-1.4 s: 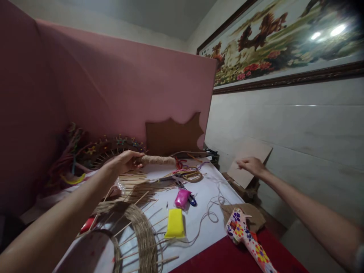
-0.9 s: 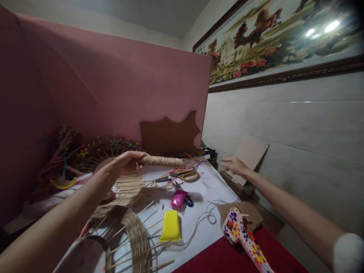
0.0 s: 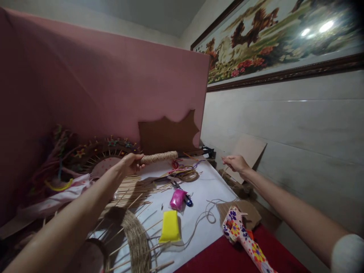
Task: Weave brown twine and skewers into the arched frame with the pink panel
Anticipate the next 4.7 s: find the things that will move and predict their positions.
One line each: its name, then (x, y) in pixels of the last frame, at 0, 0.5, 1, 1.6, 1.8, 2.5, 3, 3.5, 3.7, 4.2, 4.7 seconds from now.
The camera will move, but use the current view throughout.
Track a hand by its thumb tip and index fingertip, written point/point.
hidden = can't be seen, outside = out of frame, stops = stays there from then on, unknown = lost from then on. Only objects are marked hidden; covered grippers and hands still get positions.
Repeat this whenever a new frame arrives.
roll of brown twine: (159, 158) (161, 162) (158, 168) stops
arched woven frame with pink panel: (114, 243) (114, 243) (114, 243) (113, 256) (114, 250) (123, 239) (130, 236) (132, 255) (132, 261) (130, 272) outside
loose strand of brown twine: (208, 211) (208, 211) (175, 252) (210, 223) (210, 223) (210, 223) (172, 189) (145, 186) (146, 189) outside outside
left hand: (144, 152)/(147, 154) (149, 152)/(151, 153) (89, 227)/(87, 210) outside outside (61, 231)/(72, 219) (85, 197)/(92, 200) (95, 212)/(102, 205) (96, 218)/(104, 210) (100, 229)/(108, 216) (100, 229)/(107, 217)
right hand: (219, 155)/(225, 165) (216, 166)/(216, 169) (159, 221)/(159, 217) (133, 242)/(136, 222) (133, 239)/(138, 218) (158, 238)/(154, 218) (161, 216)/(161, 211) (122, 198)/(135, 208) (125, 200)/(138, 209) (102, 205)/(100, 204) (104, 199)/(110, 187)

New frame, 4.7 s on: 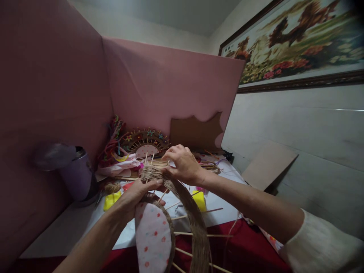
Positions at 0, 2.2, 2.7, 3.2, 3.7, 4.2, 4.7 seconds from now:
arched woven frame with pink panel: (169, 224) (153, 196) (154, 197) (154, 193) (159, 188) (169, 166) (167, 167)
loose strand of brown twine: (230, 234) (202, 213) (208, 212) (199, 220) (203, 224) (193, 206) (186, 206)
left hand: (163, 182)/(162, 178) (134, 167)/(137, 163) (134, 168)/(138, 164) (133, 166)/(136, 163) (136, 168)/(138, 164) (168, 176)/(170, 165) (180, 188)/(174, 168)
right hand: (162, 166)/(164, 159) (208, 223)/(206, 228) (219, 214)/(219, 220) (214, 231)/(206, 231) (210, 220)/(200, 219) (208, 197)/(204, 214) (206, 213)/(194, 210)

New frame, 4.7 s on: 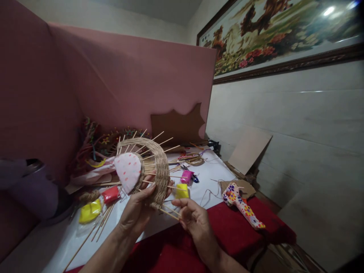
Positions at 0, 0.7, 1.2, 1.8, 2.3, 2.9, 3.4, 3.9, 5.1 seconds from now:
arched woven frame with pink panel: (141, 167) (143, 167) (146, 165) (143, 170) (146, 172) (134, 171) (131, 169) (130, 170) (130, 175)
loose strand of brown twine: (169, 202) (185, 200) (177, 209) (170, 211) (170, 211) (174, 213) (168, 219) (177, 211) (166, 214)
left hand: (158, 186)/(153, 167) (158, 189)/(154, 171) (161, 190)/(159, 171) (160, 189)/(158, 171) (161, 189)/(161, 173) (154, 185)/(151, 168) stops
right hand: (181, 206)/(173, 205) (194, 206)/(190, 208) (184, 221)/(176, 220) (178, 213)/(171, 215) (171, 214)/(166, 216) (182, 221)/(176, 220) (176, 232)/(168, 232) (184, 220)/(178, 221) (170, 223)/(164, 227)

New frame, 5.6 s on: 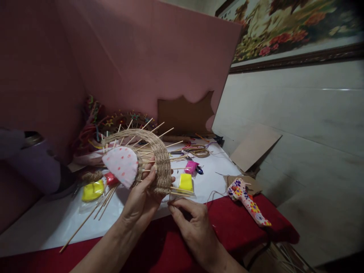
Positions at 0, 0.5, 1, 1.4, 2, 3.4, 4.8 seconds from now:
arched woven frame with pink panel: (137, 159) (142, 161) (143, 160) (142, 161) (147, 160) (145, 161) (154, 160)
loose strand of brown twine: (169, 199) (183, 191) (186, 194) (187, 198) (186, 199) (187, 180) (191, 173)
left hand: (158, 170)/(155, 156) (159, 171)/(158, 158) (160, 171)/(160, 159) (159, 172)/(159, 159) (165, 174)/(164, 160) (160, 172)/(160, 160) (168, 177)/(169, 166)
right hand: (173, 207)/(166, 214) (183, 193)/(180, 197) (190, 195)/(186, 200) (194, 205)/(190, 210) (193, 203)/(189, 206) (197, 180)/(197, 182) (197, 170)/(198, 172)

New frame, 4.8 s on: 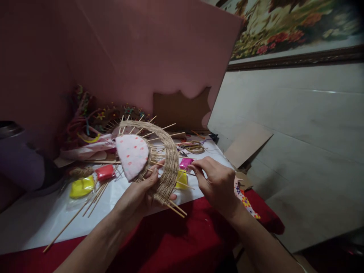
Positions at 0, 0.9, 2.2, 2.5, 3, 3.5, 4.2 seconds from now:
arched woven frame with pink panel: (148, 155) (154, 158) (162, 159) (167, 160) (167, 161) (169, 162) (172, 163)
loose strand of brown twine: (186, 168) (193, 163) (204, 150) (201, 155) (203, 153) (201, 149) (211, 143)
left hand: (162, 173)/(163, 161) (165, 175)/(165, 163) (170, 179)/(172, 169) (173, 183)/(176, 174) (172, 185)/(175, 176) (172, 185)/(181, 176) (175, 186)/(182, 178)
right hand: (192, 166)/(193, 168) (198, 161)/(197, 166) (209, 149)/(210, 154) (203, 151)/(206, 158) (207, 149)/(208, 155) (204, 147)/(204, 152) (219, 138)/(214, 140)

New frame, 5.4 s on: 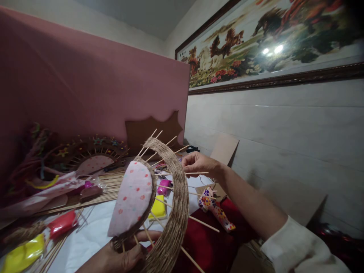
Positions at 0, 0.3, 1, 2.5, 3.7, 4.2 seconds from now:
arched woven frame with pink panel: (154, 197) (151, 196) (146, 195) (143, 196) (122, 191) (65, 184)
loose strand of brown twine: (183, 165) (184, 169) (195, 174) (173, 194) (153, 216) (216, 163)
right hand: (182, 170)/(185, 172) (184, 163)/(187, 165) (200, 162)/(204, 166) (168, 187)/(169, 194) (149, 222)/(152, 231) (209, 148)/(210, 146)

